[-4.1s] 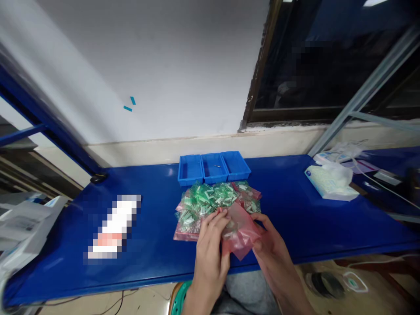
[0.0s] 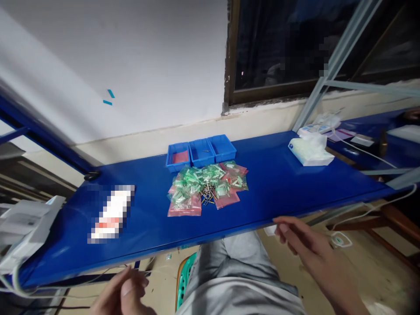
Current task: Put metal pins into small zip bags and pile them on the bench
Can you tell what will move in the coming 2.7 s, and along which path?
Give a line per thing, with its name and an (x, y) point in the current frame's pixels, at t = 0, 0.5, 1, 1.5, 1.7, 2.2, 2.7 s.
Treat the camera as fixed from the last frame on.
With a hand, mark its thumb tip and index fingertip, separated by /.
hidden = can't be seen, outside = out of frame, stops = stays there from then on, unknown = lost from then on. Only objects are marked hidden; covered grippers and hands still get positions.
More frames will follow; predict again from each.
left hand: (134, 271)/(132, 263) (172, 240)/(175, 228) (170, 243)/(170, 238) (186, 208)/(186, 208) (193, 192)/(196, 189) (189, 194)/(193, 190) (219, 193)/(223, 180)
right hand: (280, 226)/(274, 222) (255, 215)/(249, 206) (270, 198)/(265, 191) (268, 189)/(265, 183) (238, 185)/(236, 174) (246, 183)/(241, 175) (230, 185)/(233, 173)

